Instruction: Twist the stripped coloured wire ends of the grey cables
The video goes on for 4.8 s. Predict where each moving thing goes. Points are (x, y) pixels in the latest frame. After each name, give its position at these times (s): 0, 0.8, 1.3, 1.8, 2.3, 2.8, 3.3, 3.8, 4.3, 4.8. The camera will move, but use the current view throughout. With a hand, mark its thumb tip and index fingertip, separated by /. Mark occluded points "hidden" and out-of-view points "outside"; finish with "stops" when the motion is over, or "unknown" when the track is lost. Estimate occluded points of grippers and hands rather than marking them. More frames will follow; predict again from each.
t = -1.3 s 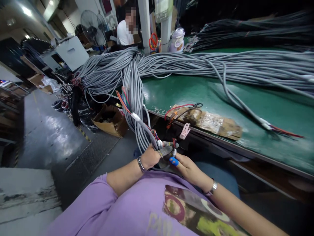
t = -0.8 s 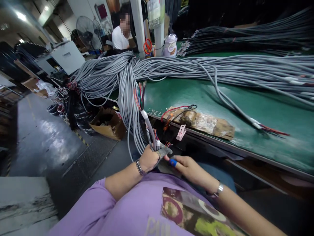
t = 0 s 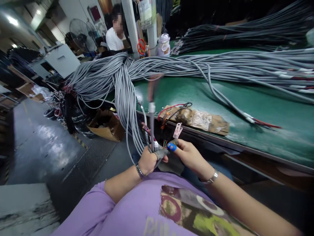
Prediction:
bunch of grey cables with coloured wire ends: (137, 135) (136, 135) (136, 135) (137, 135) (137, 133) (139, 130) stops
left hand: (169, 150)/(167, 158) (174, 157)/(167, 160) (172, 152)/(167, 160) (171, 149)/(167, 157) (170, 146)/(168, 153) (175, 145)/(171, 150) (177, 143)/(175, 147) (180, 148)/(176, 152) (178, 143)/(175, 149) (177, 144)/(175, 151)
right hand: (167, 145)/(169, 151) (163, 148)/(170, 152) (169, 148)/(169, 151) (168, 148)/(170, 151) (171, 147)/(173, 150) (184, 128)/(175, 137) (182, 123)/(172, 132) (188, 122)/(173, 131) (182, 123)/(173, 132) (186, 122)/(175, 130)

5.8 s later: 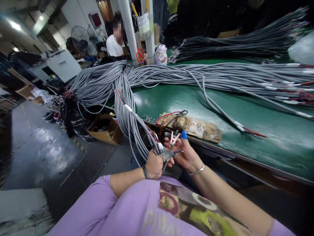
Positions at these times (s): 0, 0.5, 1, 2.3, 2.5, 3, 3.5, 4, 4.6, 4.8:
left hand: (174, 149)/(173, 156) (172, 149)/(171, 155) (172, 148)/(172, 157) (170, 148)/(170, 154) (170, 148)/(170, 154) (172, 148)/(171, 156) (170, 152)/(169, 159) (176, 162)/(171, 165) (175, 156)/(171, 162) (176, 163)/(171, 167)
right hand: (182, 131)/(171, 138) (179, 132)/(173, 137) (179, 131)/(170, 139) (179, 133)/(167, 140) (177, 133)/(168, 139) (179, 133)/(167, 139) (186, 137)/(169, 144) (167, 154)/(171, 158) (171, 153)/(173, 156) (166, 155)/(169, 159)

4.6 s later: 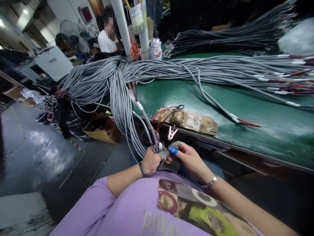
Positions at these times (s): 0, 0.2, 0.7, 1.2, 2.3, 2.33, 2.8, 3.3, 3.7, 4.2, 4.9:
left hand: (173, 151)/(170, 157) (175, 157)/(170, 162) (163, 145)/(164, 150) (173, 157)/(169, 159) (169, 146)/(167, 152) (170, 146)/(168, 152) (175, 145)/(172, 151) (173, 147)/(171, 153) (172, 143)/(172, 149) stops
right hand: (170, 148)/(172, 151) (165, 150)/(167, 154) (173, 145)/(173, 143) (162, 150)/(167, 153) (179, 130)/(170, 139) (178, 129)/(169, 138) (176, 124)/(167, 135) (180, 125)/(168, 132) (179, 127)/(171, 135) (178, 125)/(168, 131) (180, 128)/(172, 134)

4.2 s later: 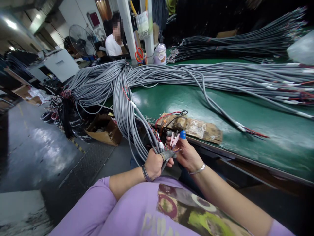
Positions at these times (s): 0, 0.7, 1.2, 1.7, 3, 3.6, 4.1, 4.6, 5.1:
left hand: (175, 150)/(173, 156) (173, 149)/(172, 155) (171, 148)/(171, 154) (174, 149)/(173, 155) (169, 147)/(169, 154) (170, 152)/(169, 159) (175, 161)/(172, 166) (173, 158)/(171, 164) (173, 158)/(172, 165)
right hand: (181, 131)/(171, 137) (182, 134)/(174, 140) (181, 132)/(171, 136) (180, 131)/(170, 137) (181, 133)/(170, 138) (183, 142)/(174, 151) (169, 154)/(171, 158) (170, 152)/(175, 157) (177, 149)/(176, 153)

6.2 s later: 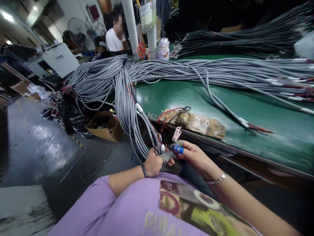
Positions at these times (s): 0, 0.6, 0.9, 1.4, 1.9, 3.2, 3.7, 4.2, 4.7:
left hand: (175, 151)/(173, 158) (174, 148)/(174, 153) (177, 144)/(177, 149) (178, 143)/(177, 149) (177, 148)/(176, 152) (176, 152)/(174, 158) (175, 140)/(174, 145) (175, 142)/(174, 148) (177, 143)/(176, 149)
right hand: (174, 148)/(175, 150) (186, 134)/(177, 142) (183, 130)/(177, 140) (184, 127)/(171, 135) (187, 129)/(173, 138) (181, 144)/(177, 149) (182, 126)/(171, 134) (182, 126)/(175, 132) (185, 126)/(174, 133)

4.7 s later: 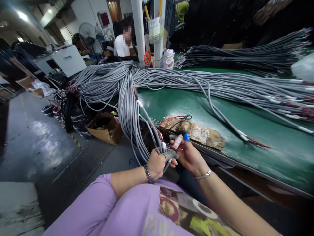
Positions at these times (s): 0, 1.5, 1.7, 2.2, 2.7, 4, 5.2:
left hand: (178, 151)/(176, 156) (176, 153)/(175, 153) (176, 154)/(176, 153) (172, 156)/(173, 155) (175, 173)/(171, 162) (172, 159)/(170, 163) (170, 158)/(167, 163)
right hand: (185, 134)/(175, 140) (182, 135)/(173, 140) (183, 135)/(173, 141) (187, 148)/(183, 150) (165, 163)/(167, 160) (171, 157)/(173, 159) (168, 156)/(169, 157)

